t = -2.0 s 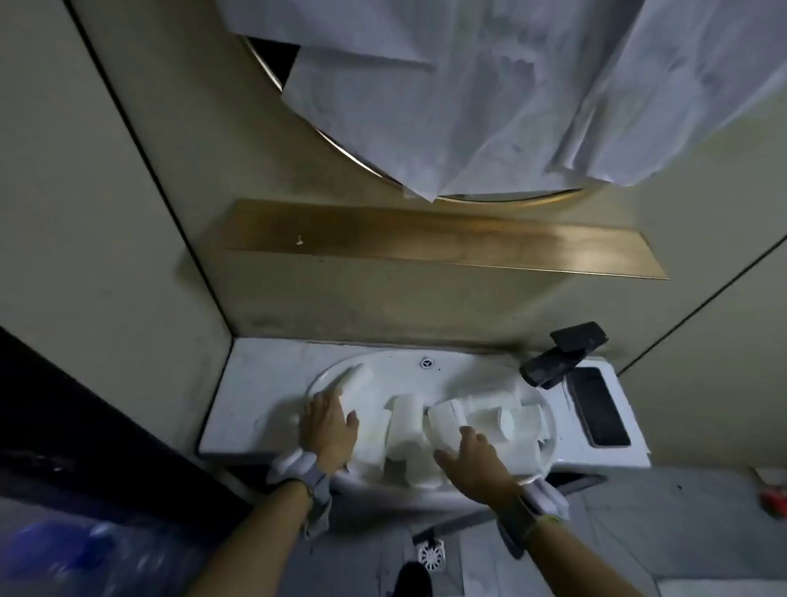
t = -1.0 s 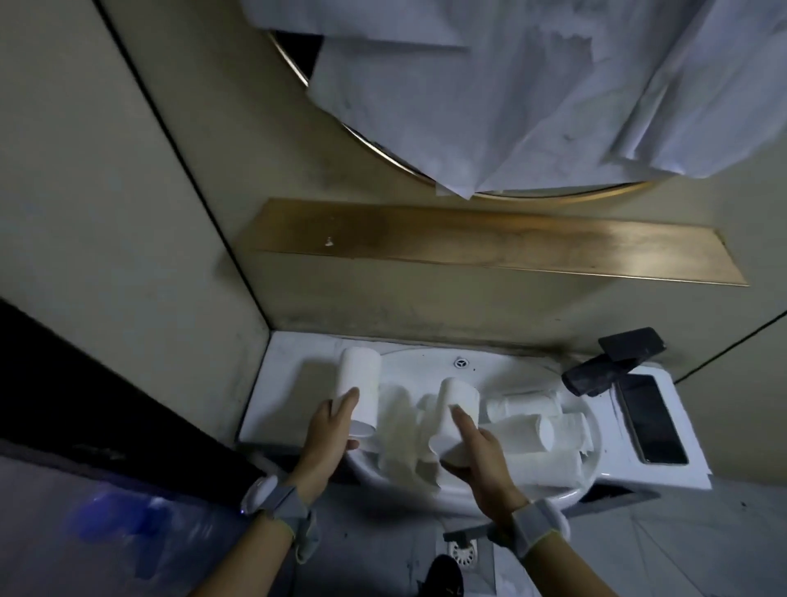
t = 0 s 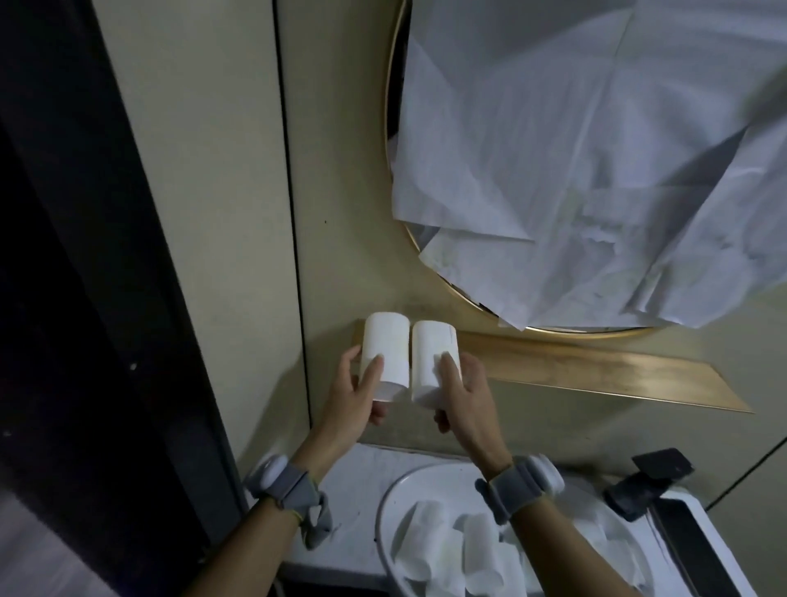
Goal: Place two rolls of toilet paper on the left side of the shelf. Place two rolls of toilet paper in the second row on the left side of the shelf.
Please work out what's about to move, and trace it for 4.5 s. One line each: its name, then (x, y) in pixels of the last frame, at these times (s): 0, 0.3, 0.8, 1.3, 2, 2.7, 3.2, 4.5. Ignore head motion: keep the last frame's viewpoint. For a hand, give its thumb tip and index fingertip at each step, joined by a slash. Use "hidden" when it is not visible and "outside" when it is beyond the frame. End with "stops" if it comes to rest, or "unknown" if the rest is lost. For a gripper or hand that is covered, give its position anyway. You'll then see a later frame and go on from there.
white toilet paper roll: (423, 539) (423, 539) (423, 539) (423, 539) (438, 504) (415, 525) (412, 509) (390, 333)
white toilet paper roll: (482, 553) (482, 553) (482, 553) (482, 553) (482, 553) (496, 559) (492, 484) (435, 330)
left hand: (381, 357)/(368, 345) (375, 348)/(366, 336) (342, 357)/(335, 348) (426, 531)/(411, 514) (450, 523)/(414, 514) (411, 517)/(402, 528) (407, 505)/(413, 499) (381, 314)/(369, 328)
right hand: (444, 355)/(450, 353) (436, 342)/(437, 336) (458, 356)/(479, 348) (496, 562)/(515, 541) (483, 543)/(505, 524) (485, 560)/(493, 574) (489, 526)/(498, 507) (447, 322)/(439, 339)

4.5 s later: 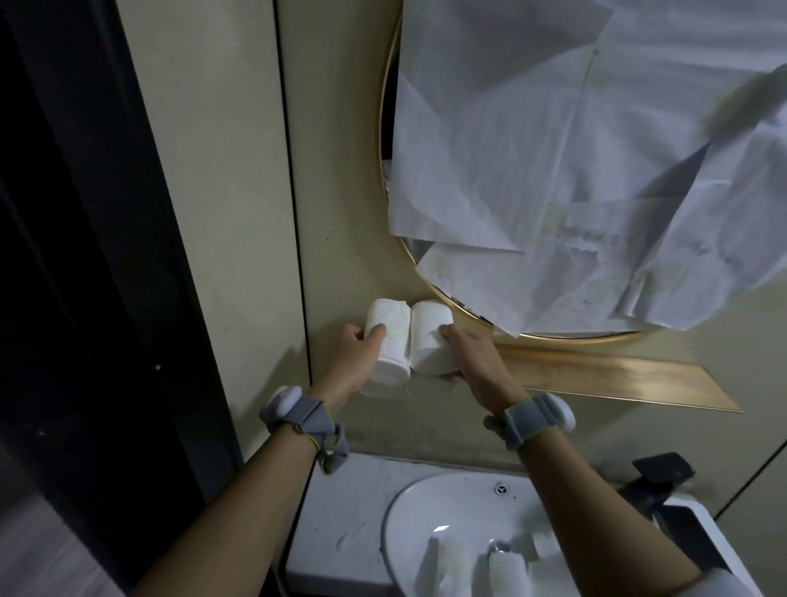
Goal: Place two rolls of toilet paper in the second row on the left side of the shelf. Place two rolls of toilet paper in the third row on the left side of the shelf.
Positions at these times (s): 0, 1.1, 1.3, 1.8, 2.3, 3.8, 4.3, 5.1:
white toilet paper roll: (453, 569) (453, 569) (453, 569) (453, 569) (453, 569) (453, 569) (453, 569) (445, 540)
left hand: (380, 323)/(370, 337) (400, 345)/(371, 311) (399, 343)/(374, 310) (375, 328)/(367, 308) (347, 352)/(349, 332) (323, 397)/(333, 402) (472, 562)/(441, 538) (468, 536)/(437, 531)
right hand: (442, 329)/(436, 346) (416, 329)/(434, 312) (417, 329)/(435, 316) (432, 325)/(435, 328) (435, 343)/(432, 353) (487, 379)/(482, 374) (546, 589)/(553, 583) (482, 596)/(525, 557)

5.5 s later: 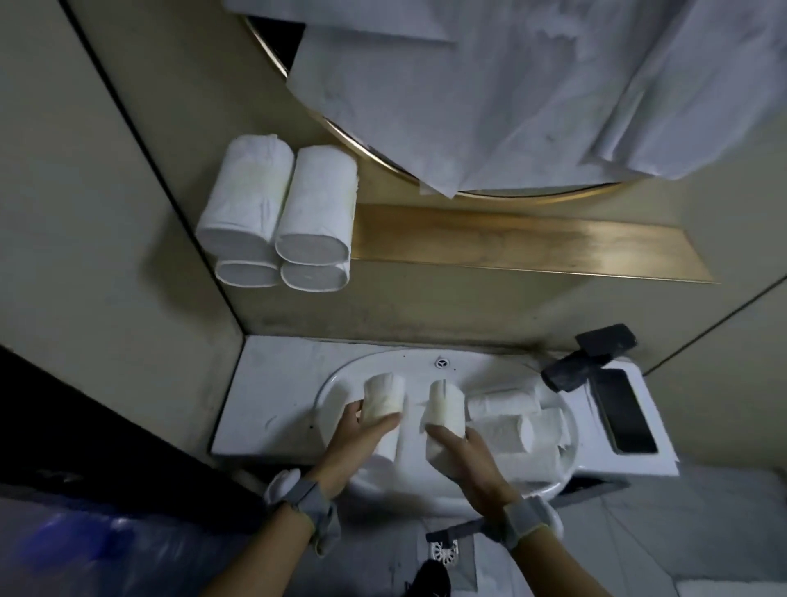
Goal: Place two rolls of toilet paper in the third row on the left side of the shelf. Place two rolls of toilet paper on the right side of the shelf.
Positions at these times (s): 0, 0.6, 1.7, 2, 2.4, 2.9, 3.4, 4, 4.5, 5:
white toilet paper roll: (382, 415) (445, 328) (235, 162) (236, 165) (238, 165) (235, 158) stops
white toilet paper roll: (445, 422) (513, 353) (306, 165) (300, 170) (305, 171) (311, 172) stops
white toilet paper roll: (502, 433) (502, 433) (502, 433) (502, 433) (502, 433) (502, 433) (502, 433) (502, 433) (500, 439) (458, 434)
left hand: (399, 415)/(376, 403) (430, 321)/(446, 296) (214, 115)/(238, 153) (174, 77)/(237, 123) (167, 90)/(251, 131) (129, 103)/(198, 133) (138, 302)/(193, 298) (454, 453)/(451, 452) (511, 413)/(489, 440) (479, 416)/(458, 434)
right hand: (426, 425)/(435, 423) (527, 350)/(471, 350) (310, 136)/(329, 169) (308, 142)/(289, 167) (314, 135)/(300, 148) (330, 118)/(337, 133) (428, 275)/(413, 272) (508, 476)/(499, 475) (567, 433)/(556, 425) (513, 404)/(503, 395)

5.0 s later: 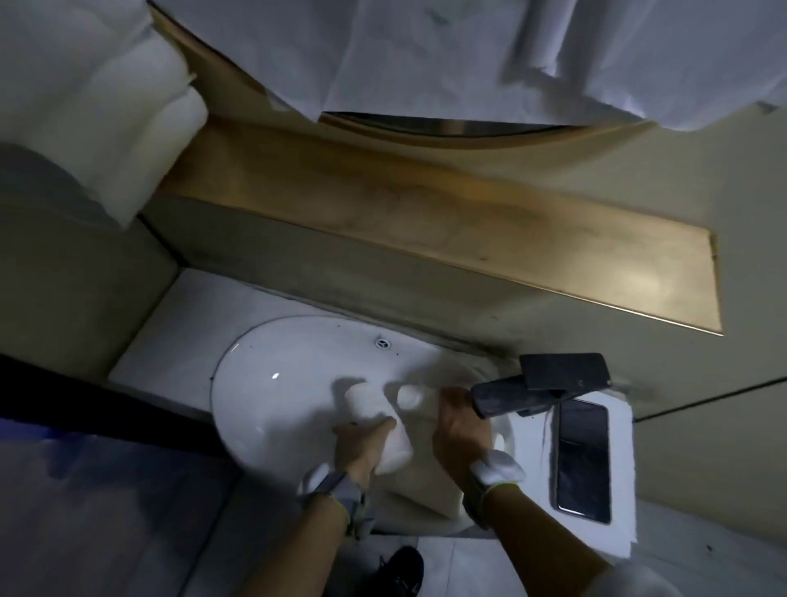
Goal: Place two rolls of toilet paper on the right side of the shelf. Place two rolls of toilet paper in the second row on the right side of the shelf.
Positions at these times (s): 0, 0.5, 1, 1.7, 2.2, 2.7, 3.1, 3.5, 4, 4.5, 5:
white toilet paper roll: (378, 426) (339, 398) (325, 393) (559, 313) (612, 276) (612, 272) (588, 295) stops
white toilet paper roll: (430, 401) (401, 391) (417, 403) (671, 325) (703, 293) (718, 298) (700, 328) stops
white toilet paper roll: (425, 486) (425, 486) (425, 486) (425, 486) (425, 486) (425, 486) (425, 486) (425, 486) (414, 463) (404, 441) (335, 421)
white toilet paper roll: (464, 454) (464, 454) (464, 454) (464, 454) (464, 454) (464, 454) (464, 454) (464, 454) (464, 454) (442, 423) (399, 433)
left hand: (394, 415)/(374, 427) (346, 393)/(341, 397) (310, 395)/(324, 373) (575, 327)/(533, 261) (640, 277)/(563, 204) (645, 272)/(572, 201) (540, 315)/(482, 233) (428, 455)/(428, 463) unknown
right hand: (445, 411)/(442, 396) (398, 410)/(414, 405) (426, 415)/(402, 393) (729, 345)/(688, 307) (764, 305)/(721, 275) outside/(733, 279) outside (531, 492)/(514, 472) (491, 466)/(481, 459) (438, 485)/(455, 449) (374, 456)/(407, 436)

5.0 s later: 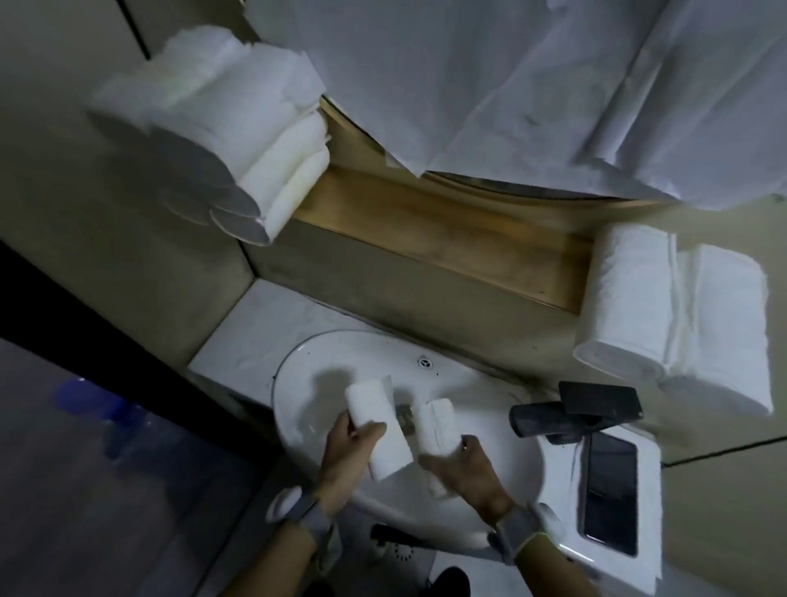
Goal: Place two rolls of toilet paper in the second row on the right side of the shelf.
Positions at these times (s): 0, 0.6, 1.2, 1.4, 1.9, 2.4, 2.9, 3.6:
white toilet paper roll: (379, 427) (387, 366) (669, 256) (664, 260) (648, 274) (638, 274) (654, 289) (645, 283)
white toilet paper roll: (438, 443) (473, 376) outside (784, 290) (731, 290) (706, 287) (705, 293) (694, 288)
left hand: (381, 429)/(371, 417) (362, 351)/(381, 337) (705, 207)/(659, 227) (719, 218)/(660, 223) (703, 235)/(637, 229) (684, 230)/(622, 222) (699, 288)/(663, 230) (710, 369)/(647, 216)
right hand: (416, 460)/(444, 448) (450, 397)/(447, 388) outside outside outside outside/(783, 321) outside outside

